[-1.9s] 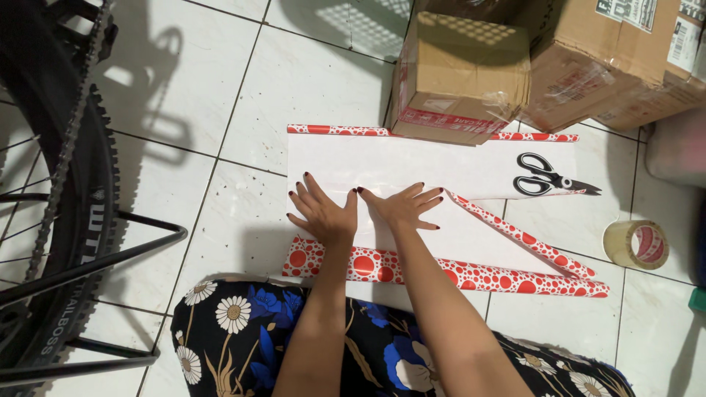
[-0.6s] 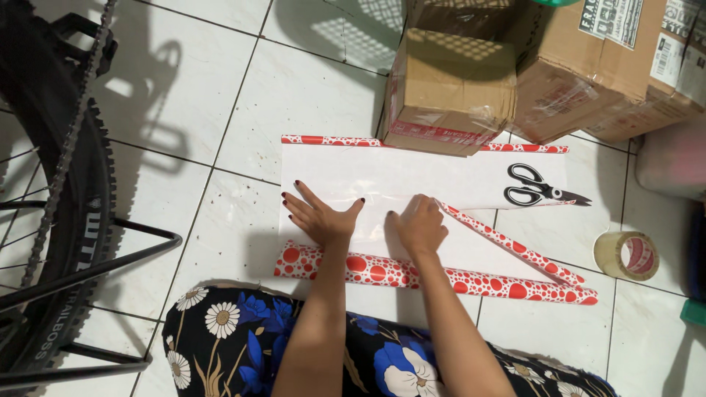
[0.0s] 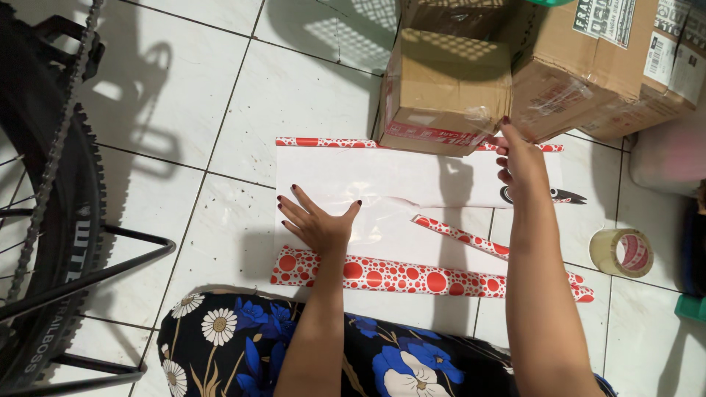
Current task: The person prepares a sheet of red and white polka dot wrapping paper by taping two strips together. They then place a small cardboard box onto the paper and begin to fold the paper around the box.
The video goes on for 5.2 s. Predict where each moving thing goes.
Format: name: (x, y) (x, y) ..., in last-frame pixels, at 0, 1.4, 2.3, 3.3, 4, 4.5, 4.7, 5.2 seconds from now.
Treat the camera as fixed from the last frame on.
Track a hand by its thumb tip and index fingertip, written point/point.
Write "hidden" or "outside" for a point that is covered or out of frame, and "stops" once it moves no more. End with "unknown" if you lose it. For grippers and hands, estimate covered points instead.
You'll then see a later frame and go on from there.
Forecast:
red and white polka dot wrapping paper strip: (414, 253) (413, 253) (401, 256) (383, 248) stops
piece of clear tape: (481, 115) (461, 112) (309, 177) (301, 172) (296, 174) (292, 178) stops
left hand: (358, 204)/(292, 187) (359, 206)/(295, 188) (356, 206)/(292, 186) (345, 210)/(290, 193) (343, 210)/(290, 193) (345, 207)/(291, 194) (343, 206)/(297, 202) (340, 209)/(303, 190)
right hand: (504, 125)/(496, 145) (476, 122)/(475, 120) (319, 170)/(315, 174) (314, 167)/(313, 170) (304, 173)/(305, 176) (301, 177)/(308, 178) stops

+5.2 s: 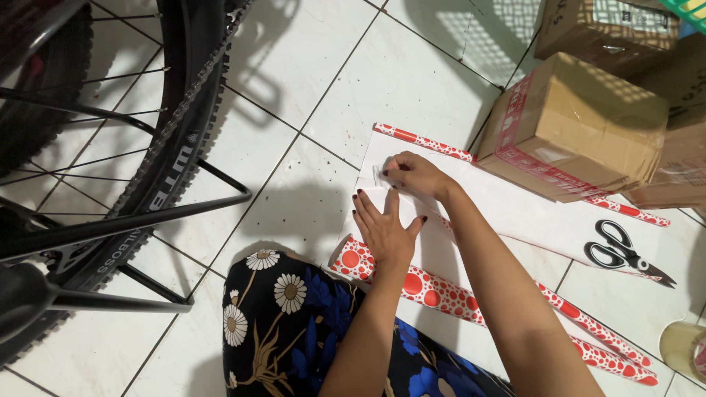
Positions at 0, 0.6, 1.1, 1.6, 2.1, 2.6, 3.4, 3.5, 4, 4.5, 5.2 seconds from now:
red and white polka dot wrapping paper strip: (452, 273) (453, 277) (451, 277) (451, 277) (451, 275) (452, 275) (453, 273) (451, 273) (467, 278) (479, 288) (483, 297)
left hand: (421, 220)/(389, 189) (421, 219)/(392, 187) (421, 219)/(394, 188) (422, 217)/(393, 190) (417, 218)/(387, 188) (420, 219)/(389, 190) (421, 216)/(394, 188) (423, 217)/(394, 187) (424, 220)/(397, 187) (421, 222)/(393, 191) (430, 244)/(442, 222)
right hand: (387, 176)/(395, 179) (380, 180)/(389, 182) (379, 178)/(388, 181) (381, 183)/(388, 178) (382, 185)/(389, 174) (381, 187)/(414, 137) (370, 171)/(402, 121) (375, 182)/(404, 128) (426, 163)/(449, 142) (437, 281)/(448, 253) (455, 267)/(468, 242)

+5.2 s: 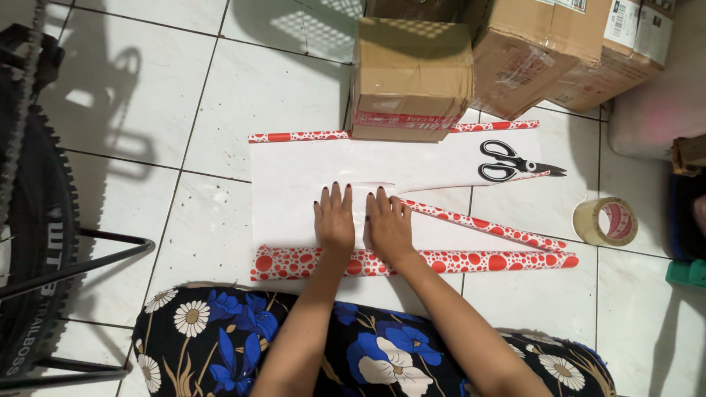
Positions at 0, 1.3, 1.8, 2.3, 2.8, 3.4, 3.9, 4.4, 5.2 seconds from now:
red and white polka dot wrapping paper strip: (403, 237) (402, 225) (406, 227) (405, 224) (405, 221) (406, 221) (407, 223) (410, 221) (406, 216)
left hand: (345, 210)/(346, 186) (396, 212)/(381, 179) (405, 216)/(385, 179) (400, 216)/(386, 181) (397, 216)/(391, 179) (399, 218)/(390, 179) (401, 223)/(395, 181) (401, 219)/(398, 182) (417, 220)/(402, 183)
right hand: (369, 221)/(371, 195) (414, 231)/(418, 229) (411, 220)/(410, 192) (410, 203)/(400, 179) (412, 195)/(396, 175) (397, 119)/(396, 108) (406, 169)/(409, 173) (416, 203)/(422, 179) (401, 177)/(443, 157)

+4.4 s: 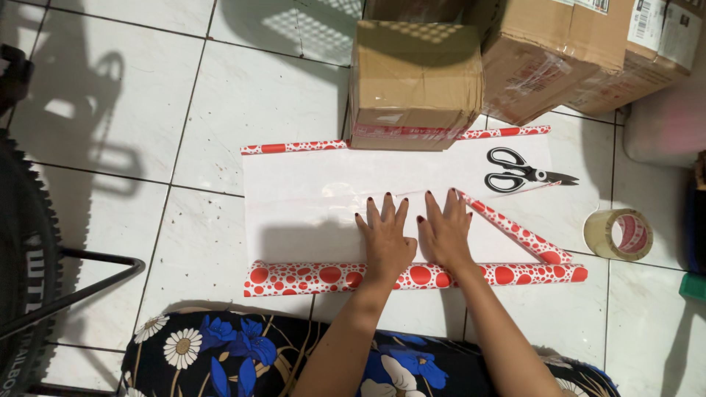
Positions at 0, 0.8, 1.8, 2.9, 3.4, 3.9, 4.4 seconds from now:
thin strand of hair: hidden hidden hidden hidden hidden (358, 163) (320, 191)
left hand: (405, 239)/(402, 199) (423, 240)/(407, 200) (431, 237)/(413, 197) (426, 227)/(406, 195) (427, 227)/(407, 193) (430, 229)/(410, 193) (429, 235)/(413, 195)
right hand: (422, 221)/(428, 195) (406, 194)/(451, 173) (402, 147)/(402, 139) (382, 143)/(379, 140) (379, 160)/(385, 148) (363, 170)/(361, 175) (190, 266)/(193, 236)

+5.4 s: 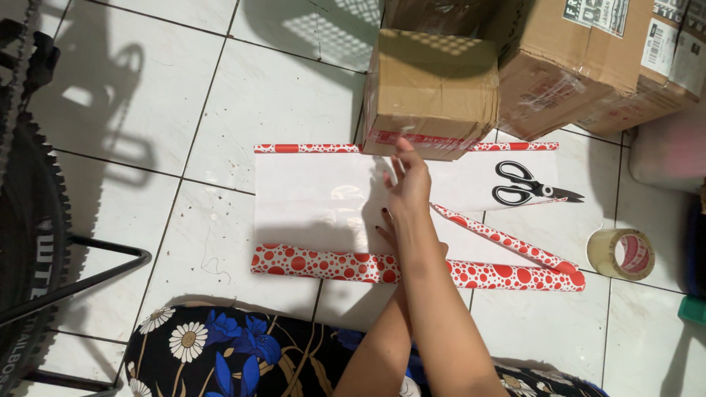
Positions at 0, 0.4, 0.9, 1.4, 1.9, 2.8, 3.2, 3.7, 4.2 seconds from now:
piece of clear tape: (405, 127) (405, 127) (406, 125) (416, 121) (407, 122) (419, 201) (420, 201) (415, 201) (410, 199)
left hand: (434, 238)/(419, 201) (434, 238)/(419, 202) (433, 236)/(417, 202) (433, 234)/(417, 202) (439, 245)/(423, 206) (439, 244)/(422, 203) (435, 243)/(422, 202) (400, 228)/(403, 200) (398, 211)/(399, 203)
right hand: (403, 149)/(399, 140) (402, 135)/(388, 140) (402, 141)/(401, 139) (413, 134)/(414, 131) (425, 131)/(429, 128) (442, 209)/(438, 206) (446, 213)/(441, 204) (445, 217)/(440, 206) (440, 221)/(435, 211)

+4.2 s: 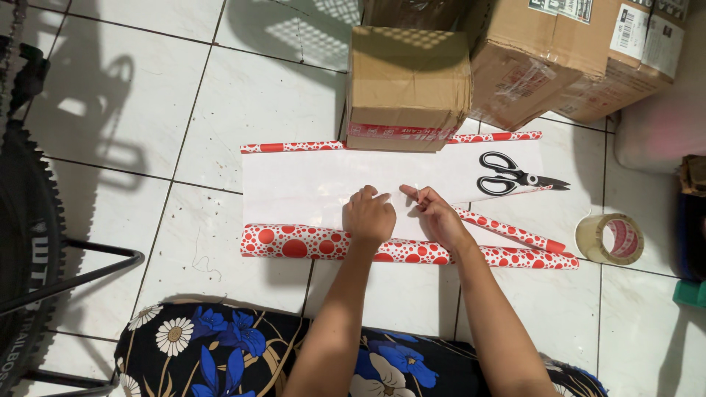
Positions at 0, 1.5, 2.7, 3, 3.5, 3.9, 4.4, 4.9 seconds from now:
red and white polka dot wrapping paper strip: (408, 229) (404, 228) (403, 228) (404, 227) (403, 223) (407, 228) (397, 236) (392, 233)
left hand: (385, 205)/(386, 198) (381, 192)/(377, 195) (384, 198)/(363, 180) (380, 193)/(362, 180) (382, 191)/(362, 178) (384, 209)/(371, 188) (417, 229)/(414, 221) (427, 236)/(422, 227)
right hand: (426, 214)/(420, 204) (406, 199)/(410, 204) (404, 203)/(413, 203) (400, 200)/(427, 194) (400, 195)/(424, 198) (410, 207)/(422, 201) (515, 193)/(521, 184) (503, 198)/(510, 177)

